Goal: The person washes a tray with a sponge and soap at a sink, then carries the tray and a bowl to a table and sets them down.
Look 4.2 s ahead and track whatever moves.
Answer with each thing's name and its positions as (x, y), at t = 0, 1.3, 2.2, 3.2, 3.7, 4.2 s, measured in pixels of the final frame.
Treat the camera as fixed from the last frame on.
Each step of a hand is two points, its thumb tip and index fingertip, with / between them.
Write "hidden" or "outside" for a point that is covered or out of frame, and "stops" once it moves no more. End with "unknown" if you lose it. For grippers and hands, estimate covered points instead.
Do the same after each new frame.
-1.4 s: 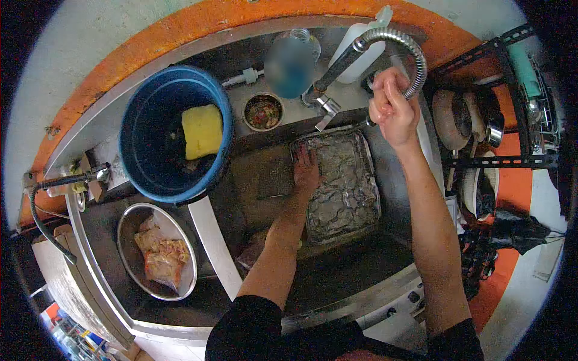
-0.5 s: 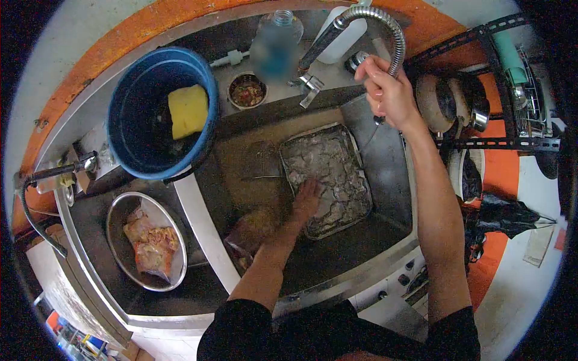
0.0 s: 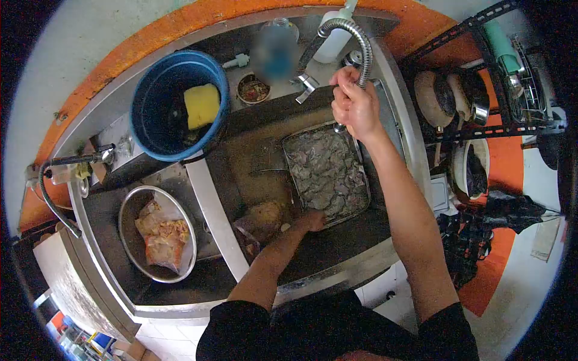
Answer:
foil-lined metal tray: (327, 176) (326, 171) (326, 171) (321, 170) (330, 164) (313, 167)
flexible chrome faucet spout: (365, 45) (364, 58) (371, 75) (351, 68) (355, 46) (357, 49)
left hand: (328, 223)/(323, 221) (339, 183)/(347, 191) (347, 142)/(370, 138) (308, 218)/(302, 218) (308, 193)/(304, 177) (298, 199)/(286, 187)
right hand: (343, 71)/(336, 82) (348, 84)/(346, 104) (361, 143)/(365, 130) (345, 125)/(350, 115) (317, 109)/(331, 115) (319, 111)/(328, 119)

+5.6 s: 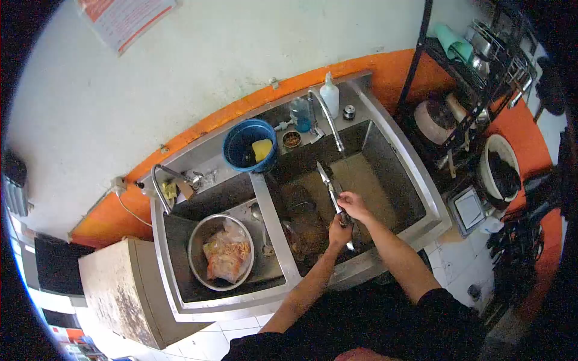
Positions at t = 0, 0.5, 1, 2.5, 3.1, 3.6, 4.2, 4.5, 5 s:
foil-lined metal tray: (335, 204) (353, 202) (350, 203) (358, 194) (354, 207) (351, 205) (363, 209) (360, 213) (360, 207)
yellow sponge: (262, 150) (262, 150) (262, 150) (262, 150) (262, 150) (262, 150) (266, 147) (257, 140) (244, 132)
left hand: (349, 224)/(343, 219) (355, 229)/(351, 219) (353, 230)/(349, 220) (333, 212)/(320, 202) (357, 200)/(346, 192) (356, 192)/(346, 182) (263, 151)/(261, 143) (253, 146)/(251, 142) (246, 132)/(245, 127)
right hand: (337, 201)/(341, 196) (356, 187)/(357, 192) (356, 191)/(355, 195) (387, 208)/(388, 196) (377, 221)/(380, 209) (375, 221)/(379, 208) (384, 216)/(388, 206) (377, 217)/(383, 209) (376, 211)/(385, 199)

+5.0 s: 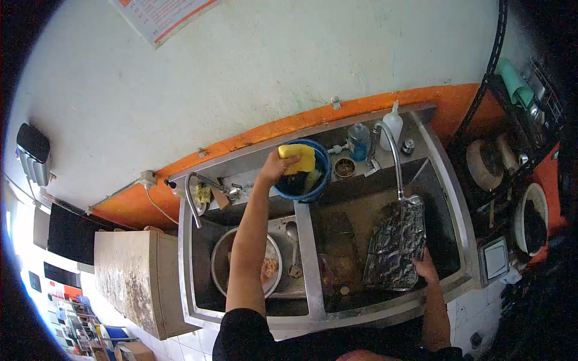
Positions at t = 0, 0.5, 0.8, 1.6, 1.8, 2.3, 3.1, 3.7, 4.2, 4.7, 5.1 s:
yellow sponge: (297, 158) (339, 260) (349, 281) (394, 251) (408, 246) (387, 251) (369, 268) (368, 267) (385, 265) (388, 263) (382, 261)
clear bottle of blue dish soap: (359, 142) (359, 142) (358, 135) (436, 267) (438, 269) (409, 251) (400, 237) (403, 246) (408, 268) (417, 263) (436, 198)
left hand: (299, 157)/(299, 151) (338, 258)/(341, 252) (348, 280)/(350, 274) (396, 253)/(393, 244) (409, 251)/(407, 236) (393, 246)/(391, 245) (371, 267)/(371, 263) (369, 265)/(371, 261) (385, 266)/(391, 258) (388, 263)/(393, 256) (382, 260)/(385, 254)
right hand: (414, 257)/(425, 245) (354, 203)/(359, 184) (343, 138)/(371, 122) (428, 275)/(453, 258) (434, 277)/(461, 261) (407, 268)/(424, 242) (395, 248)/(410, 222) (399, 258)/(407, 229) (411, 286)/(408, 260) (420, 282)/(418, 251) (432, 207)/(444, 176)

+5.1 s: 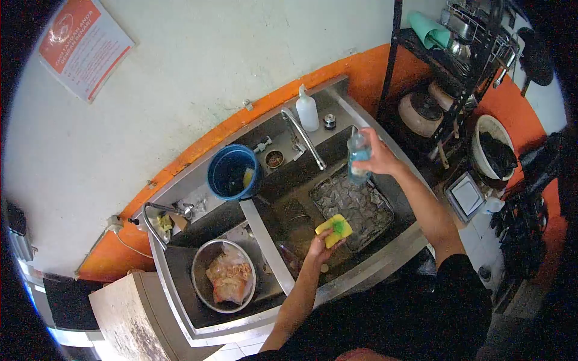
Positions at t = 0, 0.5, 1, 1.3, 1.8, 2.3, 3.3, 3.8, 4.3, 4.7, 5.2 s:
foil-lined metal tray: (352, 208) (352, 208) (352, 208) (352, 208) (352, 208) (352, 208) (352, 208) (352, 208) (352, 208) (348, 212) (356, 196)
yellow sponge: (334, 230) (326, 237) (323, 239) (320, 238) (320, 229) (327, 224) (338, 222) (346, 216) (339, 224) (332, 232) (337, 228)
clear bottle of blue dish soap: (359, 157) (343, 105) (341, 104) (341, 104) (343, 106) (358, 192) (359, 205) (347, 103) (342, 107) stops
left hand: (331, 229)/(335, 223) (323, 236)/(326, 230) (321, 238)/(321, 230) (317, 238)/(319, 229) (317, 226)/(320, 220) (311, 223)/(326, 211) (324, 213)/(339, 200) (335, 210)/(347, 202) (327, 219)/(338, 211) (321, 227)/(331, 219) (327, 224)/(334, 213)
right hand: (358, 166)/(360, 134) (337, 108)/(348, 89) (304, 157)/(299, 158) (308, 155)/(304, 154) (334, 111)/(348, 99) (370, 203)/(360, 174) (382, 210)/(359, 189) (339, 106)/(355, 94) (350, 135)/(357, 128) (379, 215)/(383, 207) (376, 204)/(379, 198)

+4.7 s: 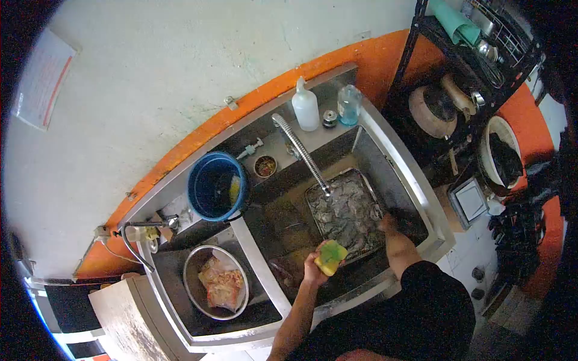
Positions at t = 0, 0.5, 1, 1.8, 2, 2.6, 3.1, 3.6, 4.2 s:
foil-lined metal tray: (347, 215) (360, 218) (351, 254) (337, 260) (335, 260) (326, 257) (332, 254) (324, 256) (322, 252)
yellow sponge: (331, 257) (336, 258) (364, 271) (322, 256) (329, 241) (311, 266) (309, 278) (302, 257) (302, 255)
left hand: (318, 253)/(330, 241) (325, 255)/(334, 238) (369, 282)/(361, 256) (315, 296)/(309, 277) (317, 295)/(309, 276) (310, 294)/(304, 275) (309, 299)/(303, 278) (309, 293)/(302, 274) (307, 293)/(302, 273)
right hand: (379, 220)/(384, 212) (382, 228)/(386, 221) (394, 259)/(392, 253) (326, 266)/(323, 256) (338, 245)/(334, 243) (317, 267)/(314, 265) (310, 283)/(309, 278) (308, 262)/(307, 258) (307, 262)/(307, 260)

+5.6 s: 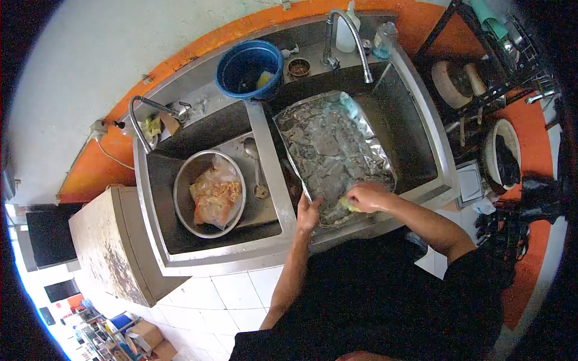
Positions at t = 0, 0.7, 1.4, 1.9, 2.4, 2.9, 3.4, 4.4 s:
foil-lined metal tray: (332, 157) (333, 163) (330, 167) (330, 168) (331, 163) (342, 167) (348, 165) (335, 158)
yellow sponge: (350, 204) (336, 211) (355, 194) (342, 203) (330, 209) (320, 160) (312, 126) (347, 99)
right hand: (350, 206)/(352, 200) (343, 217)/(341, 213) (353, 202)/(356, 196) (344, 207)/(348, 205) (333, 214)/(336, 208) (324, 168)/(322, 161) (314, 135)/(311, 128) (346, 103)/(346, 99)

